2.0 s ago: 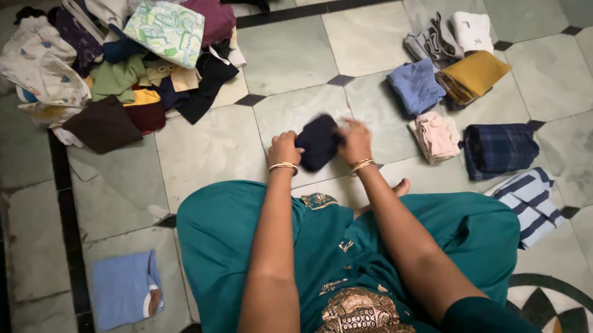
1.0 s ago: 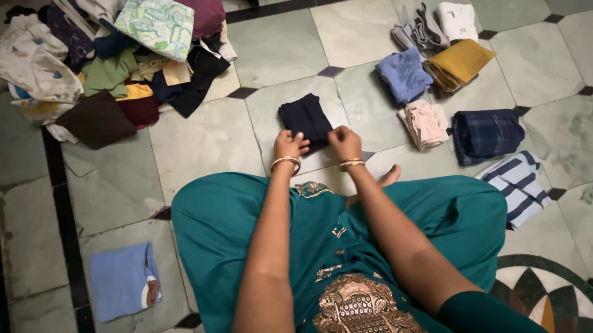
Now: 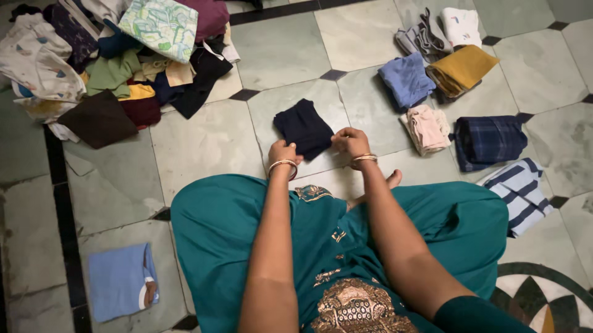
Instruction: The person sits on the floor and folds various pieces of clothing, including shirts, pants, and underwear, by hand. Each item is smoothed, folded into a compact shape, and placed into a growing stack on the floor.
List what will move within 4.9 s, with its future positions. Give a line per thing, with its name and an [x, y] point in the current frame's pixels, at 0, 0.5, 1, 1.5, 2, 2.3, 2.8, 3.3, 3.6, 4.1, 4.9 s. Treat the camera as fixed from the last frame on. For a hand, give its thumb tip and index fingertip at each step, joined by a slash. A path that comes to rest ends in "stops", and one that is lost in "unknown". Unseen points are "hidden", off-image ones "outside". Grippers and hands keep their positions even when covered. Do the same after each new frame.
dark navy folded garment: [303, 129] [307, 138] [317, 159] [320, 164] [316, 153] [315, 147] [318, 130] stops
left hand: [294, 143]/[292, 146] [296, 140]/[292, 145] [292, 138]/[289, 140] [302, 136]/[298, 140] [296, 140]/[280, 154] [309, 145]/[284, 139] [303, 153]/[301, 168] [292, 146]/[288, 153] [285, 144]/[278, 144] [315, 153]/[298, 131] [308, 164]/[288, 132]
right hand: [335, 138]/[337, 139] [325, 136]/[329, 133] [345, 137]/[347, 141] [338, 135]/[340, 140] [337, 136]/[342, 146] [325, 154]/[337, 141] [309, 161]/[314, 128] [319, 143]/[320, 120] [303, 158]/[306, 139] [301, 149]/[295, 128] [357, 109]/[353, 119]

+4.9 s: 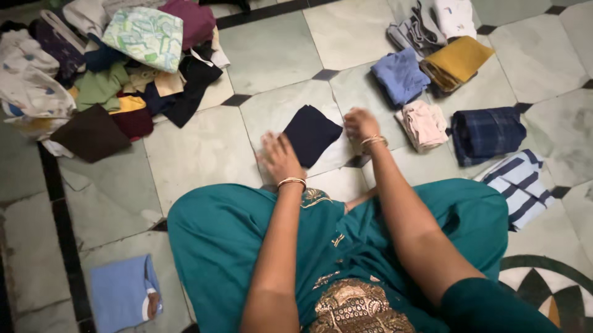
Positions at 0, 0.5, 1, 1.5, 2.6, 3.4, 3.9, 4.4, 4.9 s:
dark navy folded garment: [310, 135] [304, 134] [324, 120] [327, 116] [135, 178] [138, 266] [142, 246] [122, 277] [124, 278]
left hand: [301, 167]/[279, 136] [311, 166]/[288, 137] [319, 157]/[293, 136] [306, 143]/[290, 138] [137, 202]/[128, 193] [135, 286]/[126, 305] [158, 260]/[154, 289] [131, 235]/[81, 268] [125, 160]/[127, 161]
right hand: [350, 108]/[347, 117] [314, 138]/[313, 134] [333, 124]/[333, 126] [333, 128]/[334, 124] [307, 155]/[304, 145] [313, 166]/[310, 159] [315, 165]/[311, 159] [310, 164]/[307, 158] [306, 158]/[306, 158]

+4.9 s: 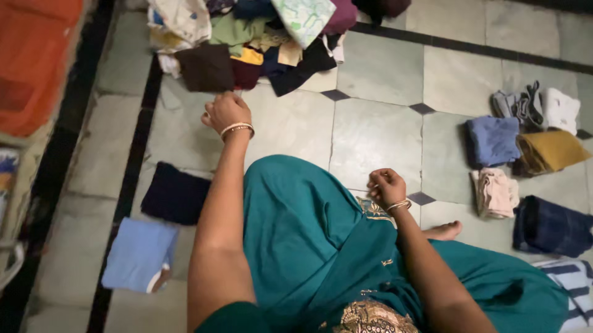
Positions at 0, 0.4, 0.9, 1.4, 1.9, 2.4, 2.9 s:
dark brown garment: [206, 68] [205, 68] [228, 85] [290, 131] [568, 273] [526, 253] [526, 266]
left hand: [236, 100]/[236, 101] [244, 73]/[240, 70] [220, 55]/[212, 51] [341, 64]/[332, 62] [574, 215]/[557, 202] [475, 233]/[478, 193] [412, 193]/[411, 190]
right hand: [375, 174]/[373, 175] [376, 175]/[378, 175] [379, 178]/[381, 178] [388, 167]/[385, 165] [522, 220]/outside [579, 231]/[588, 216] outside

